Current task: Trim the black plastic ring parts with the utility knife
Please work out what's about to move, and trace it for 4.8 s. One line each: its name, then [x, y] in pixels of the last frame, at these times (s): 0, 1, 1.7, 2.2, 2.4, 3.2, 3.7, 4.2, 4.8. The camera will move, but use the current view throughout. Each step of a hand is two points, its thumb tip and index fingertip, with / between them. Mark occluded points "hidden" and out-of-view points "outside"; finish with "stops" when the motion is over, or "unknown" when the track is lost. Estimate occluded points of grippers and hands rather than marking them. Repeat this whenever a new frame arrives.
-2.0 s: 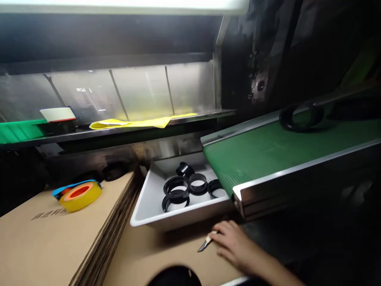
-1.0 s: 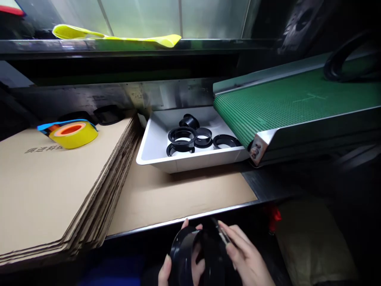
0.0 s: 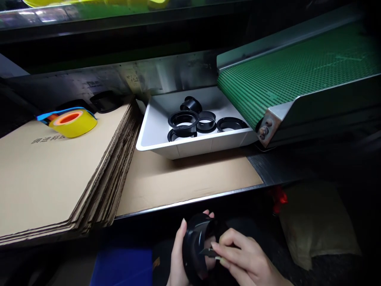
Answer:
black plastic flanged ring: [201, 248] [200, 247] [201, 247] [201, 240] [200, 241] [207, 249] [207, 247] [209, 251] [210, 255]
small utility knife: [217, 257] [217, 254] [219, 252] [216, 237] [214, 240] [219, 251] [225, 242] [219, 250] [221, 261]
left hand: [186, 220]/[209, 214] [181, 224]/[204, 211] [186, 219]/[210, 211] [187, 242]/[215, 233] [180, 231]/[210, 219] [190, 216]/[208, 210] [181, 243]/[209, 226] unknown
right hand: [224, 259]/[208, 247] [225, 254]/[208, 245] [226, 249]/[208, 240] [222, 240]/[206, 228] [222, 242]/[205, 230] [227, 250]/[209, 244] [232, 243]/[217, 231] [228, 249]/[212, 234] [232, 262]/[215, 259]

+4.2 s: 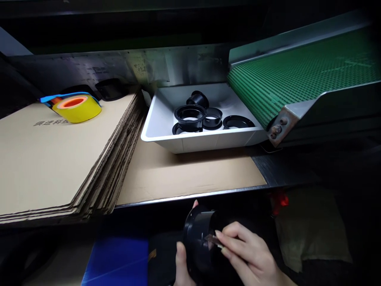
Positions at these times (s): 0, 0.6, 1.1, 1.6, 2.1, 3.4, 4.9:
black plastic flanged ring: [208, 245] [208, 249] [206, 241] [209, 247] [212, 252] [212, 239] [207, 243]
small utility knife: [220, 245] [220, 256] [223, 237] [220, 252] [233, 269] [245, 239] [237, 265]
right hand: [228, 244]/[214, 229] [231, 258]/[215, 253] [231, 241]/[217, 228] [231, 254]/[215, 250] [239, 271]/[228, 264] [231, 226]/[229, 234] [212, 273]/[223, 278]

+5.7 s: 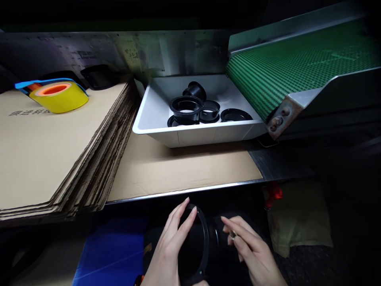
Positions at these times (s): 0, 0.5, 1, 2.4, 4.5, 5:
black plastic flanged ring: [199, 244] [198, 246] [197, 242] [199, 252] [198, 247] [197, 247]
small utility knife: [233, 234] [222, 244] [220, 258] [225, 255] hidden [224, 256]
left hand: [194, 232]/[195, 204] outside/[197, 212] [208, 280]/[194, 211] [189, 241]/[202, 221] [211, 281]/[200, 216] [206, 266]/[202, 215]
right hand: [232, 240]/[219, 221] [224, 247]/[213, 230] [224, 258]/[213, 244] [227, 255]/[214, 239] unknown

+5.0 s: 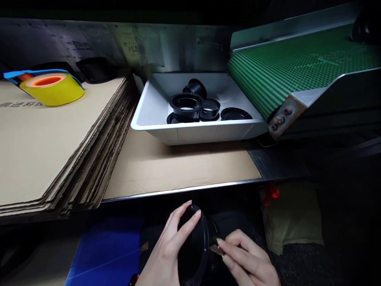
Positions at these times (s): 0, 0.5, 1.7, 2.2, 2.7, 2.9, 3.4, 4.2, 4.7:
black plastic flanged ring: [196, 245] [199, 246] [195, 248] [196, 248] [200, 240] [203, 245] [197, 245] [196, 240] [196, 236]
small utility knife: [223, 254] [229, 257] [222, 257] [226, 253] [231, 249] [232, 247] [222, 249] [221, 246] [212, 261]
left hand: [204, 264]/[201, 213] [194, 242]/[199, 209] [190, 236]/[202, 218] [197, 242]/[201, 212] [214, 270]/[192, 207] [210, 269]/[200, 210] [199, 255]/[199, 214] unknown
right hand: [229, 254]/[216, 240] [217, 266]/[213, 233] [225, 257]/[212, 241] unknown

